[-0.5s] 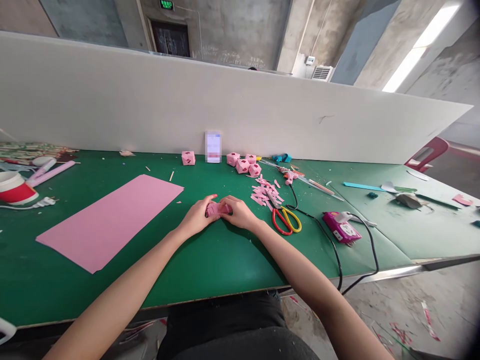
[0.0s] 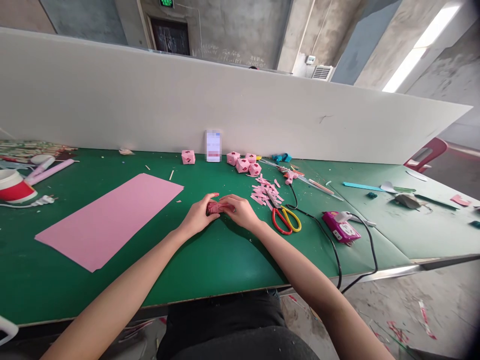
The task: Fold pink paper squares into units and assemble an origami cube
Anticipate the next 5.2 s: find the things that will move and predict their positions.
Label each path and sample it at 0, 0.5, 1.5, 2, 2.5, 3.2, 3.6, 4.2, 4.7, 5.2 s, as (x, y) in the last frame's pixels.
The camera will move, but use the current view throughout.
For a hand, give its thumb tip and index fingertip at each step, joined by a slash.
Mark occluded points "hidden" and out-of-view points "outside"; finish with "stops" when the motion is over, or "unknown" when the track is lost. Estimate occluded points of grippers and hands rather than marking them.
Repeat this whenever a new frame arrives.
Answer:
left hand: (219, 214)/(219, 196) (222, 210)/(222, 202) (222, 211)/(216, 190) (215, 204)/(215, 192) (204, 194)/(205, 192) (211, 199)/(213, 192) (222, 214)/(217, 198) (215, 215)/(214, 191) (220, 207)/(218, 199) (217, 206)/(218, 204)
right hand: (221, 207)/(217, 206) (225, 203)/(222, 204) (216, 219)/(212, 194) (211, 223)/(213, 195) (209, 221)/(207, 200) (219, 210)/(217, 208) (221, 213)/(219, 195) (220, 211)/(211, 201) (220, 213)/(215, 202) (218, 217)/(215, 201)

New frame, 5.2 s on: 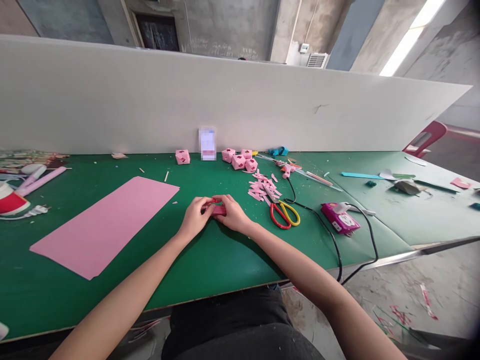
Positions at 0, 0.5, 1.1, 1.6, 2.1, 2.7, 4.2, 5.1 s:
left hand: (214, 205)/(215, 203) (213, 203)/(213, 200) (217, 214)/(218, 206) (219, 216)/(219, 209) (216, 211)/(215, 202) (216, 211)/(219, 202) (214, 213)/(216, 200) (214, 207)/(216, 206)
right hand: (216, 216)/(212, 200) (216, 215)/(213, 199) (222, 198)/(220, 197) (222, 208)/(222, 207) (219, 214)/(219, 212) (221, 209)/(214, 201) (217, 220)/(219, 200) (224, 206)/(219, 194)

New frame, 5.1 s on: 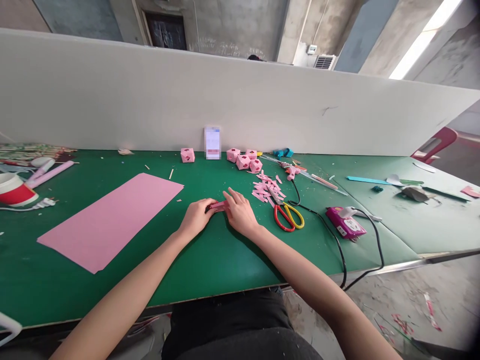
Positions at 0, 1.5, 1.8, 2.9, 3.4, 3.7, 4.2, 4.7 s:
right hand: (227, 206)/(223, 194) (221, 210)/(216, 199) (222, 210)/(216, 198) (218, 211)/(220, 200) (225, 207)/(220, 196) (222, 210)/(228, 191) (224, 211)/(227, 191) (223, 208)/(226, 194)

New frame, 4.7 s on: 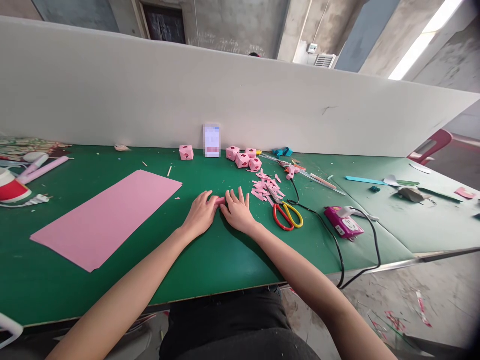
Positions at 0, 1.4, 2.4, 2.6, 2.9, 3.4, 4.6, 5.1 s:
stack of folded pink paper units: (221, 201) (216, 203) (221, 207) (220, 204) (220, 205) (220, 206) (217, 209) (215, 219)
left hand: (216, 205)/(218, 199) (218, 194)/(217, 197) (222, 206)/(223, 201) (224, 202)/(217, 202) (227, 205)/(219, 205) (225, 204)/(219, 204) (220, 212)/(217, 211) (218, 220)/(222, 217)
right hand: (222, 206)/(225, 193) (221, 195)/(219, 194) (221, 200)/(218, 197) (221, 195)/(218, 188) (221, 195)/(219, 192) (221, 194)/(221, 194) (220, 197)/(217, 197) (217, 212)/(217, 212)

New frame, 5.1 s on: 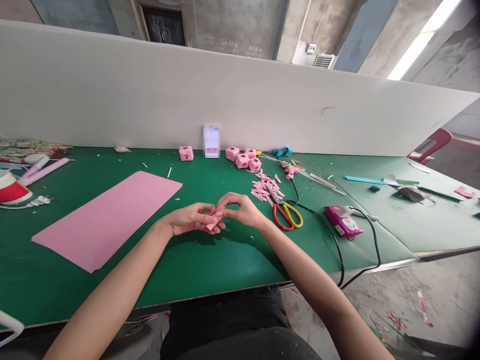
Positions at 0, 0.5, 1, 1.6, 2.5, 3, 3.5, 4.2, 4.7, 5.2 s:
stack of folded pink paper units: (215, 219) (220, 207) (218, 205) (216, 206) (217, 203) (215, 205) (218, 201) stops
left hand: (218, 220)/(222, 217) (222, 204)/(213, 184) (219, 204)/(213, 186) (221, 205)/(213, 192) (217, 198)/(205, 184) (218, 201)/(205, 189) (218, 198)/(207, 182) (217, 197)/(212, 187) (212, 193)/(206, 188) (217, 199)/(211, 191)
right hand: (217, 212)/(217, 213) (221, 198)/(223, 203) (218, 199)/(220, 204) (222, 204)/(222, 206) (223, 198)/(224, 204) (218, 203)/(220, 206) (223, 199)/(223, 203) (221, 200)/(221, 203) (212, 211)/(215, 200) (218, 204)/(222, 191)

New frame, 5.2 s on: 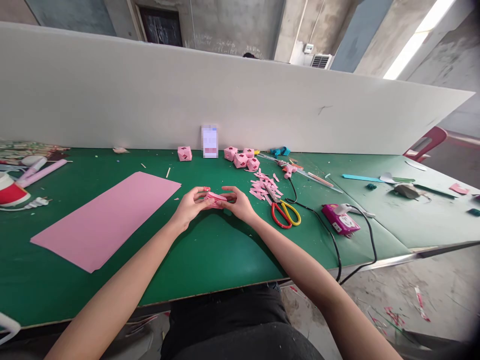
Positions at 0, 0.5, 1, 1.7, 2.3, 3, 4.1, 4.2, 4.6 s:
single folded pink paper unit: hidden hidden hidden (220, 191) (215, 192) (211, 197) (219, 198) (221, 195) (221, 193)
left hand: (215, 198)/(209, 190) (218, 213)/(213, 192) (215, 211)/(214, 191) (218, 202)/(211, 185) (211, 196)/(208, 182) (212, 194)/(206, 184) (219, 197)/(214, 191) (215, 193)/(214, 191) (218, 197)/(211, 187)
right hand: (217, 203)/(221, 190) (220, 201)/(222, 190) (220, 204)/(221, 191) (223, 193)/(224, 188) (222, 190)/(220, 189) (218, 194)/(218, 197) (213, 208)/(214, 200) (214, 204)/(216, 199) (217, 200)/(218, 195)

